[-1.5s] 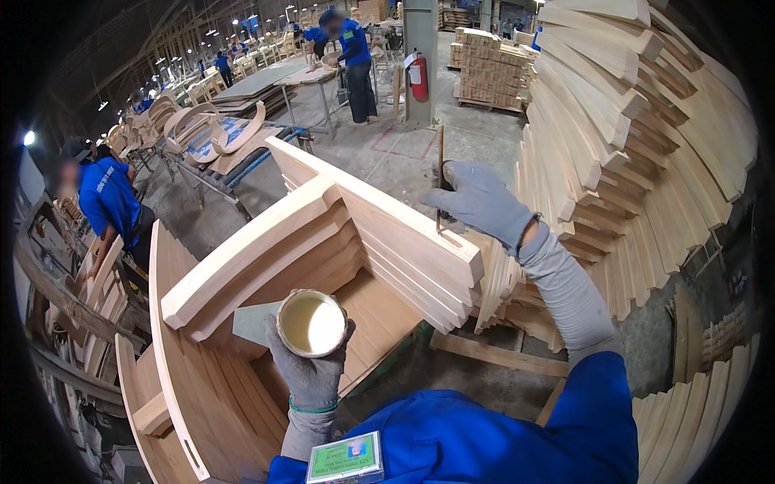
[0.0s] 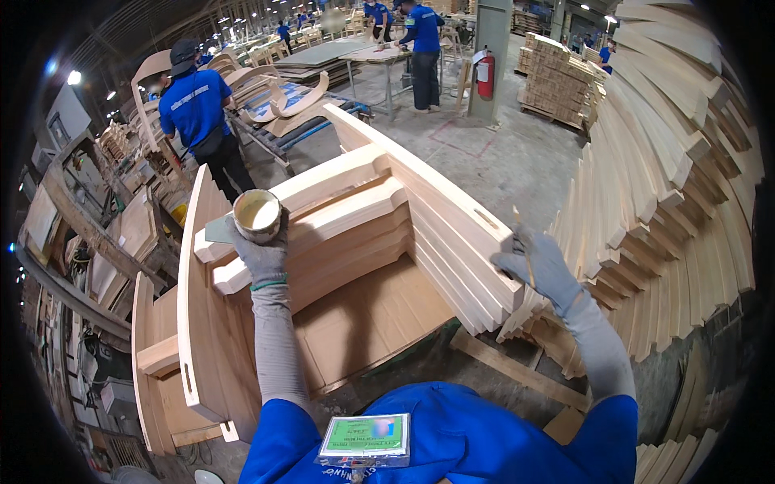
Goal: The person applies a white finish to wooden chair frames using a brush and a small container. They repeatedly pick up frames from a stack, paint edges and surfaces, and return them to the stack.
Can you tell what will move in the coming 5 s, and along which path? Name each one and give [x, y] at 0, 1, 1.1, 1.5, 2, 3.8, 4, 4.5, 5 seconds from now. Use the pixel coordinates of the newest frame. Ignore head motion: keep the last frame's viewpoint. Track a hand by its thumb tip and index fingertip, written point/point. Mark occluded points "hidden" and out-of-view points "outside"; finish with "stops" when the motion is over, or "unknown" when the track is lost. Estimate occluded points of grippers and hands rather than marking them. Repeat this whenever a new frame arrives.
small cup of white finish with flat green plate: [257, 214] [417, 310] [425, 315] [421, 314] [422, 310] [377, 310] stops
thin wooden brush: [524, 248] [516, 328] [500, 338] [515, 346] [508, 371] [531, 234] [536, 230] [523, 223] [520, 219]
H-shaped wooden chair frame: [297, 191] [282, 179] stops
left hand: [229, 220]/[246, 202] [416, 318]/[414, 272] [381, 295]/[418, 271] [368, 301]/[410, 269] [375, 297]/[408, 269] [362, 312]/[363, 285] [359, 311]/[362, 286] [358, 309]/[362, 282] [345, 302]/[369, 281]
right hand: [493, 260]/[511, 250] [485, 338]/[489, 329] [466, 349]/[471, 342] [497, 349]/[504, 345] [477, 371]/[483, 373] [508, 250]/[519, 246] [515, 257]/[517, 247] [515, 246]/[505, 239] [511, 244]/[507, 235]

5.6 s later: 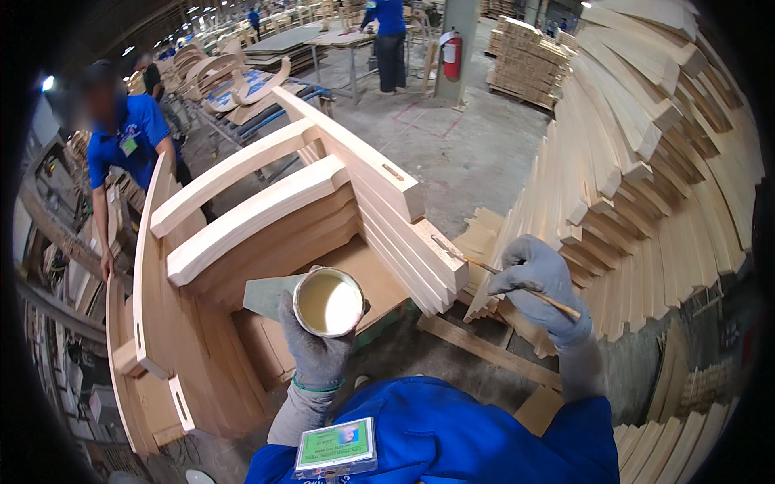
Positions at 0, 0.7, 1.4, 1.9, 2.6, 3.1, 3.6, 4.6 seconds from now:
small cup of white finish with flat green plate: [328, 302] [243, 424] [162, 461] [163, 447] [177, 467] [190, 467] stops
thin wooden brush: [515, 282] [292, 362] [161, 441] [168, 420] [144, 387] [132, 372] [131, 380] [140, 394]
left hand: [285, 300]/[317, 277] [210, 439]/[215, 398] [154, 483]/[141, 439] [164, 476]/[149, 437] outside/[165, 459] outside/[175, 461] [189, 475]/[174, 463] outside/[173, 461]
right hand: [500, 289]/[493, 278] [311, 337]/[316, 325] [176, 427]/[166, 414] [176, 407]/[173, 396] [134, 366]/[140, 360] [132, 373]/[141, 369] [129, 376]/[137, 367] [151, 405]/[157, 393]

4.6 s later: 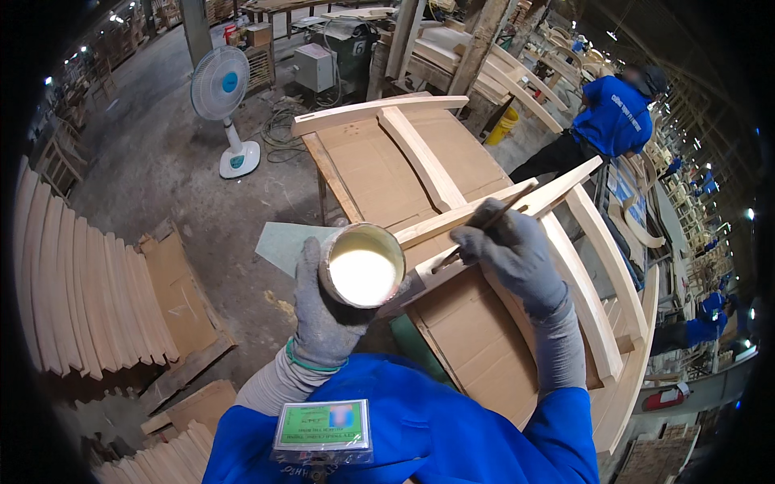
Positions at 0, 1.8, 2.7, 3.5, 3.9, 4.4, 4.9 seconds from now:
small cup of white finish with flat green plate: [362, 266] [479, 326] [474, 315] [482, 304] hidden hidden hidden
thin wooden brush: [484, 226] [551, 366] [550, 354] [494, 345] hidden hidden hidden
left hand: [321, 255]/[359, 229] [475, 313]/[472, 310] [470, 291]/[472, 304] [404, 347]/[402, 345] [264, 341]/[271, 340] [59, 340]/[57, 340] unknown
right hand: [462, 233]/[469, 238] [549, 357]/[548, 358] [548, 357]/[550, 354] [475, 335]/[453, 342] [389, 316]/[386, 328] [205, 259]/[212, 268] [139, 224]/[141, 221]

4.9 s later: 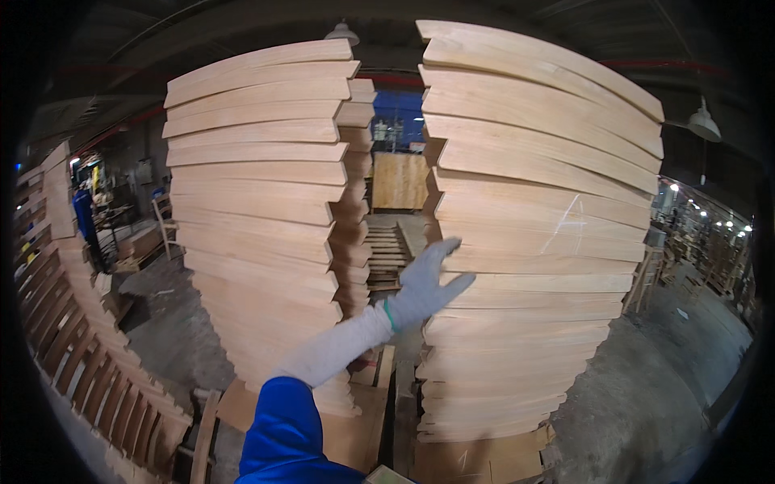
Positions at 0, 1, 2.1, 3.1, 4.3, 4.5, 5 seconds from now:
H-shaped wooden chair frame: [545, 52] hidden [582, 68] [650, 103] [571, 223] [541, 284] hidden
left hand: [469, 278]/[453, 241] [428, 70]/[402, 40] [578, 140]/[572, 98] [579, 145]/[571, 103] [455, 347]/[459, 333] [456, 407]/[457, 398] unknown
right hand: [545, 483]/[550, 478] [705, 276]/[708, 268] [615, 87]/[612, 60] [677, 102]/[680, 77] [670, 236]/[661, 224] [620, 270]/[615, 255] [496, 415]/[476, 393]

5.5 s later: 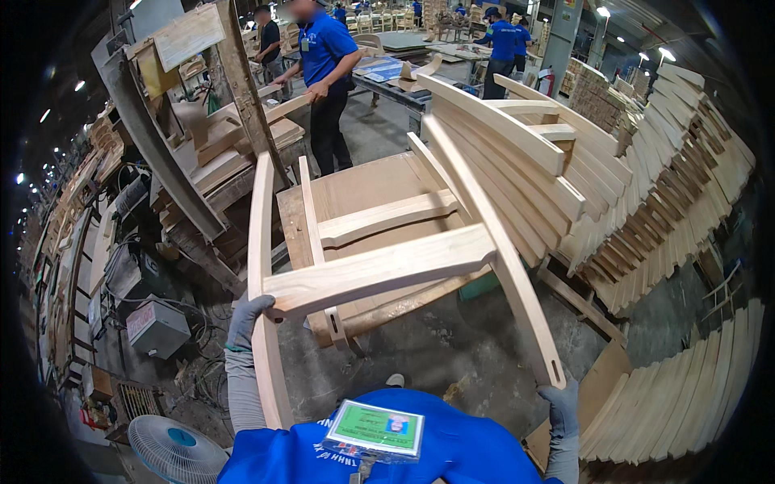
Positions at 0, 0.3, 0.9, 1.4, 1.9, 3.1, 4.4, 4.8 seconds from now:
H-shaped wooden chair frame: [381, 269] [386, 225] [402, 186] [407, 198] stops
left hand: [270, 298]/[274, 285] [291, 264]/[295, 263] [308, 242]/[307, 238] [343, 269]/[335, 261] unknown
right hand: [542, 390]/[551, 366] [536, 337]/[538, 319] [510, 273]/[518, 261] [506, 289]/[514, 285] [656, 462]/[676, 456] unknown

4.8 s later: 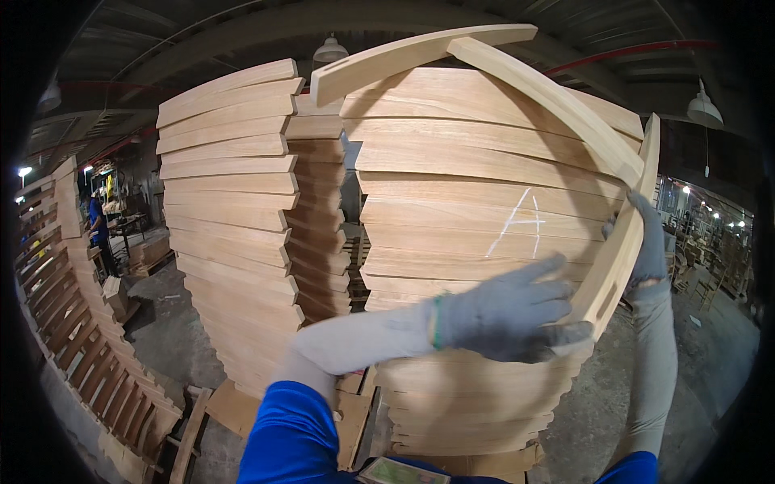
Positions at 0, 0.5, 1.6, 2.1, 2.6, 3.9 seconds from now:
H-shaped wooden chair frame: [551, 99] [511, 188] hidden hidden hidden hidden
left hand: [555, 325]/[590, 286] [358, 207]/[349, 180] unknown
right hand: [630, 206]/[625, 192] [565, 301]/[557, 300] outside unknown

